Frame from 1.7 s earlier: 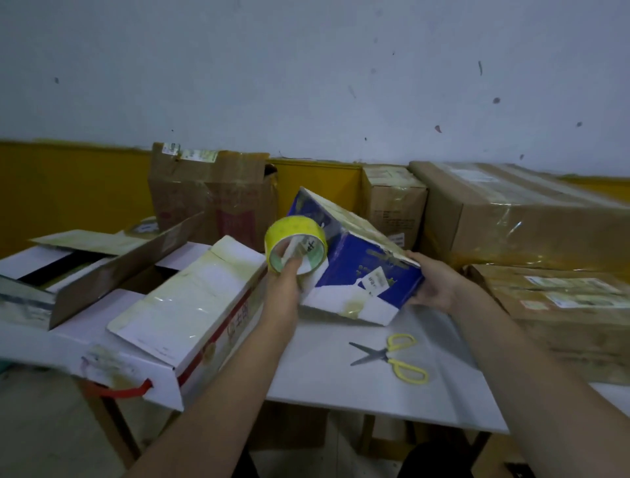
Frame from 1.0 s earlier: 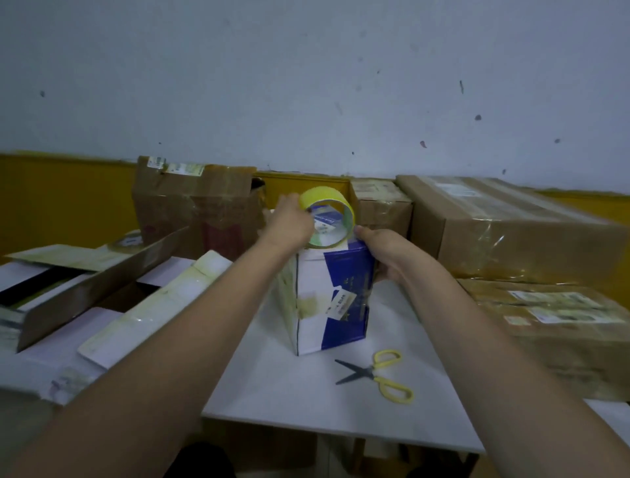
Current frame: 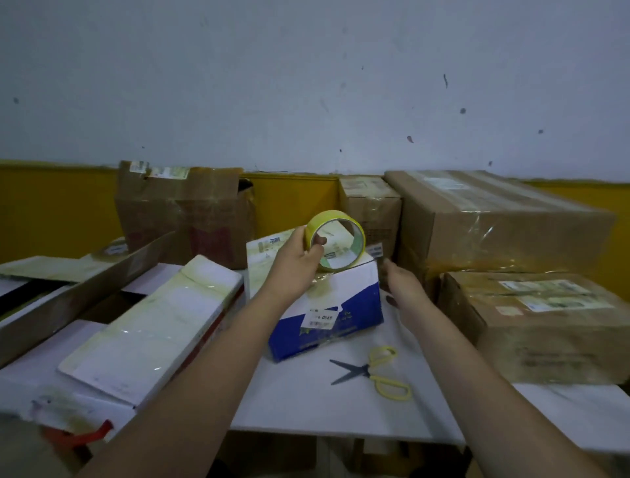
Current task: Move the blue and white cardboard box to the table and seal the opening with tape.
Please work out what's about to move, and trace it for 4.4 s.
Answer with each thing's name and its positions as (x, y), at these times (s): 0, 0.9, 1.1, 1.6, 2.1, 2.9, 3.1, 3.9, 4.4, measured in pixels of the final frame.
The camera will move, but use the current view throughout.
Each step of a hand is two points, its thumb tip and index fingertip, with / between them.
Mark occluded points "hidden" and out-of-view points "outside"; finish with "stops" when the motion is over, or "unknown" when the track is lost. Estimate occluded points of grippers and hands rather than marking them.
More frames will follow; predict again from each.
yellow tape roll: (335, 240) (327, 248) (326, 249) (324, 247) (321, 253) (313, 254) (303, 251) (355, 268) (303, 419)
yellow-handled scissors: (371, 373) (371, 372) (373, 374) (411, 295) (384, 294) (365, 285) (361, 292) (406, 360) (405, 369)
left hand: (319, 238)/(324, 240) (306, 243)/(322, 228) (324, 239)/(328, 225) (338, 216)/(338, 228) (353, 246)/(337, 258) (343, 245)/(333, 257) (331, 232)/(332, 247) (372, 242)/(367, 231) (315, 392)/(290, 359)
right hand: (383, 261)/(372, 271) (378, 366)/(379, 346) (385, 384)/(383, 358) (406, 289)/(395, 323) (389, 278)/(360, 329) (360, 275)/(350, 305) (354, 290)/(338, 312) (397, 306)/(400, 318) (299, 366)/(304, 378)

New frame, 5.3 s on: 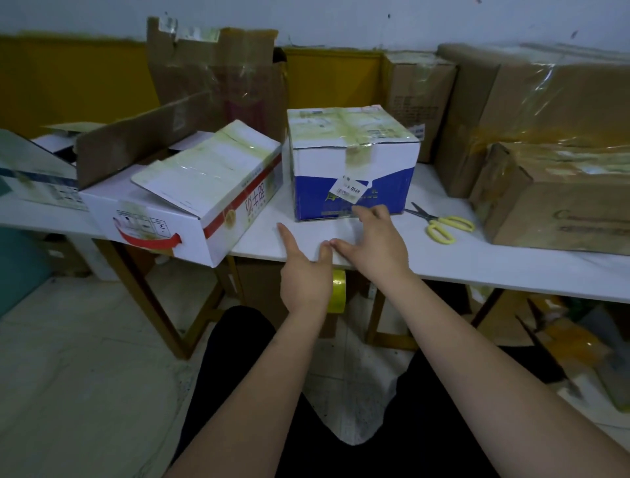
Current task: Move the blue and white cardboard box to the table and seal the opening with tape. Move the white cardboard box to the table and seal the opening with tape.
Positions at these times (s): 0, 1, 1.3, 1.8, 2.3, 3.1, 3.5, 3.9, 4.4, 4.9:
blue and white cardboard box: (352, 165) (347, 155) (345, 148) (335, 116) (344, 103) (337, 82) stops
white cardboard box with red stripe and handle: (187, 192) (187, 192) (187, 192) (187, 192) (187, 192) (215, 216) (285, 182) (336, 181) (334, 168) (328, 156)
left hand: (324, 239)/(277, 225) (347, 149)/(332, 118) (328, 145)/(303, 135) (315, 125)/(295, 113) (318, 121)/(303, 104) (170, 133)/(160, 138) (242, 88)/(240, 97) (251, 103)/(259, 100) (293, 111)/(290, 117) (284, 193)/(291, 179)
right hand: (330, 238)/(354, 207) (376, 153)/(375, 118) (380, 158)/(392, 139) (366, 129)/(375, 134) (367, 135)/(366, 141) (200, 174)/(191, 152) (274, 115)/(276, 108) (326, 119)/(321, 113) (378, 108)/(381, 100) (330, 186)/(337, 190)

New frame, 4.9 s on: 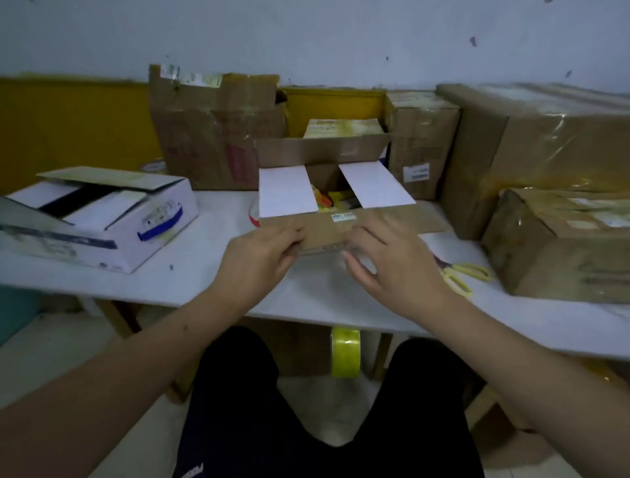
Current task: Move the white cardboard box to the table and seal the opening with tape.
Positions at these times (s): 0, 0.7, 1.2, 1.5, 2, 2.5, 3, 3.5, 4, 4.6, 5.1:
yellow tape roll: (345, 352) (342, 359) (337, 387) (348, 350) (341, 280) (344, 260) (361, 265) (351, 271) (353, 269) (332, 266) (331, 263)
left hand: (292, 248)/(299, 233) (305, 273)/(304, 242) (301, 268)/(304, 239) (287, 261)/(288, 236) (318, 239)/(327, 244) (327, 260)/(335, 225) (336, 270)/(353, 266) (346, 255)/(358, 271) (349, 248)/(358, 269) (354, 220)/(342, 271) (351, 219)/(345, 259)
right hand: (344, 248)/(349, 248) (349, 322)/(338, 346) (332, 342)/(327, 348) (355, 306)/(344, 296) (360, 266)/(353, 226) (368, 227)/(344, 225) (364, 218)/(361, 227) (362, 223)/(357, 238) (362, 222)/(363, 244) (336, 247)/(330, 246) (347, 241)/(353, 249)

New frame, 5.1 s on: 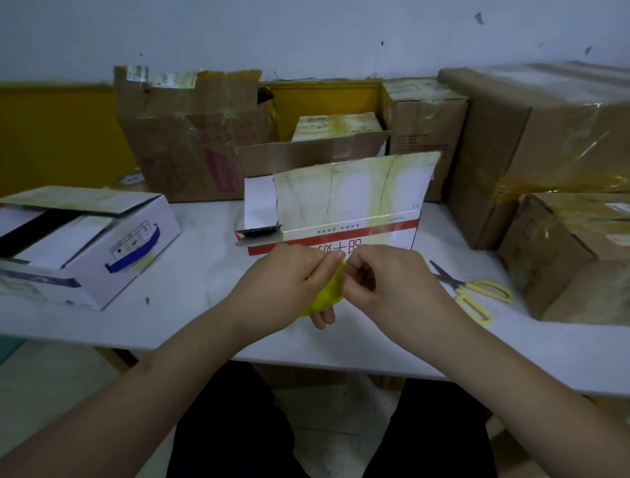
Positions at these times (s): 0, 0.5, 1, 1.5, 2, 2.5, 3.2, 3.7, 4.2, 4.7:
yellow tape roll: (325, 293) (315, 290) (336, 307) (307, 299) (281, 291) (278, 272) (275, 263) (273, 252) (274, 234) (285, 229)
left hand: (344, 248)/(340, 294) (310, 244)/(306, 282) (358, 287)/(340, 252) (256, 262)/(271, 249) (258, 235)/(262, 224) (251, 231)/(249, 226) (246, 225)/(252, 219) (256, 210)/(260, 212) (266, 186)/(266, 194) (265, 179)/(240, 191)
right hand: (341, 273)/(348, 284) (373, 254)/(370, 269) (316, 240)/(308, 258) (276, 234)/(273, 230) (255, 226)/(251, 219) (251, 209)/(250, 206) (246, 226)/(246, 218) (251, 203)/(258, 200) (268, 192)/(258, 237) (367, 247)/(363, 253)

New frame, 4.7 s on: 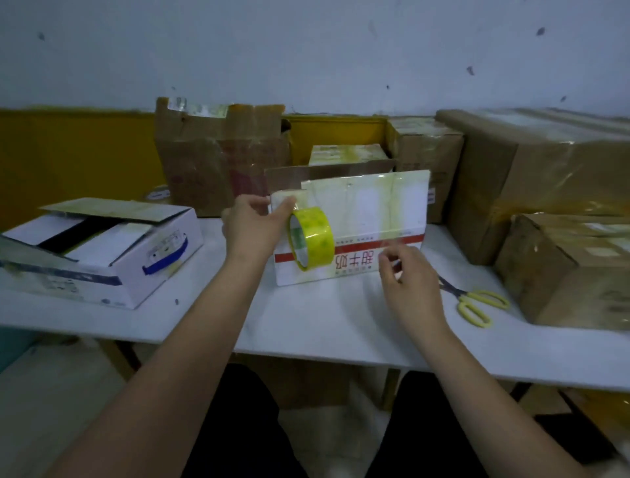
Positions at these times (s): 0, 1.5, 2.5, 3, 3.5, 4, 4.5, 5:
yellow tape roll: (311, 238) (305, 260) (298, 261) (284, 262) (274, 264) (256, 262) (221, 202) (259, 229)
yellow-handled scissors: (465, 298) (284, 173) (316, 208) (340, 208) (355, 282) (349, 280) stops
white cardboard box with red stripe and handle: (349, 229) (338, 211) (338, 211) (338, 211) (338, 211) (339, 213) (340, 216) (344, 217)
left hand: (298, 193)/(272, 204) (312, 223)/(305, 216) (302, 225)/(297, 211) (293, 232)/(299, 234) (281, 231)/(287, 234) (264, 227)/(269, 229) (212, 164)/(216, 162) (256, 194)/(263, 197)
right hand: (383, 255)/(379, 260) (285, 199)/(306, 197) (312, 225)/(342, 232) (341, 246)/(348, 213) (370, 286)/(376, 285) (265, 191)/(277, 188) (278, 267)/(271, 243) (308, 172)/(334, 195)

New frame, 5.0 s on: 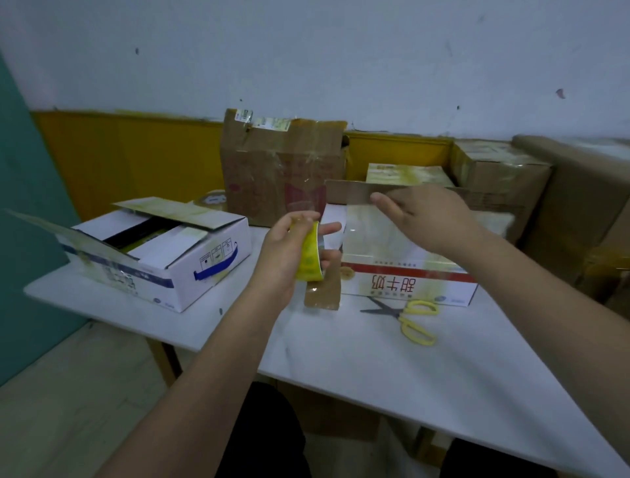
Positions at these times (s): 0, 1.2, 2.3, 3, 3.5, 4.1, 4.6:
yellow tape roll: (311, 250) (298, 259) (318, 261) (332, 310) (330, 331) (331, 328) (339, 327)
white cardboard box with red stripe and handle: (406, 248) (387, 234) (395, 248) stops
left hand: (313, 214)/(319, 217) (308, 224)/(316, 225) (332, 223)/(341, 230) (340, 265)/(321, 256) (340, 294)/(341, 309) (344, 292)/(353, 304) (354, 290)/(356, 302)
right hand: (371, 196)/(395, 221) (358, 193)/(350, 204) (324, 226)/(327, 233) (341, 234)/(342, 243) (334, 251)/(340, 249) (334, 245)/(334, 246) (325, 254)/(333, 264)

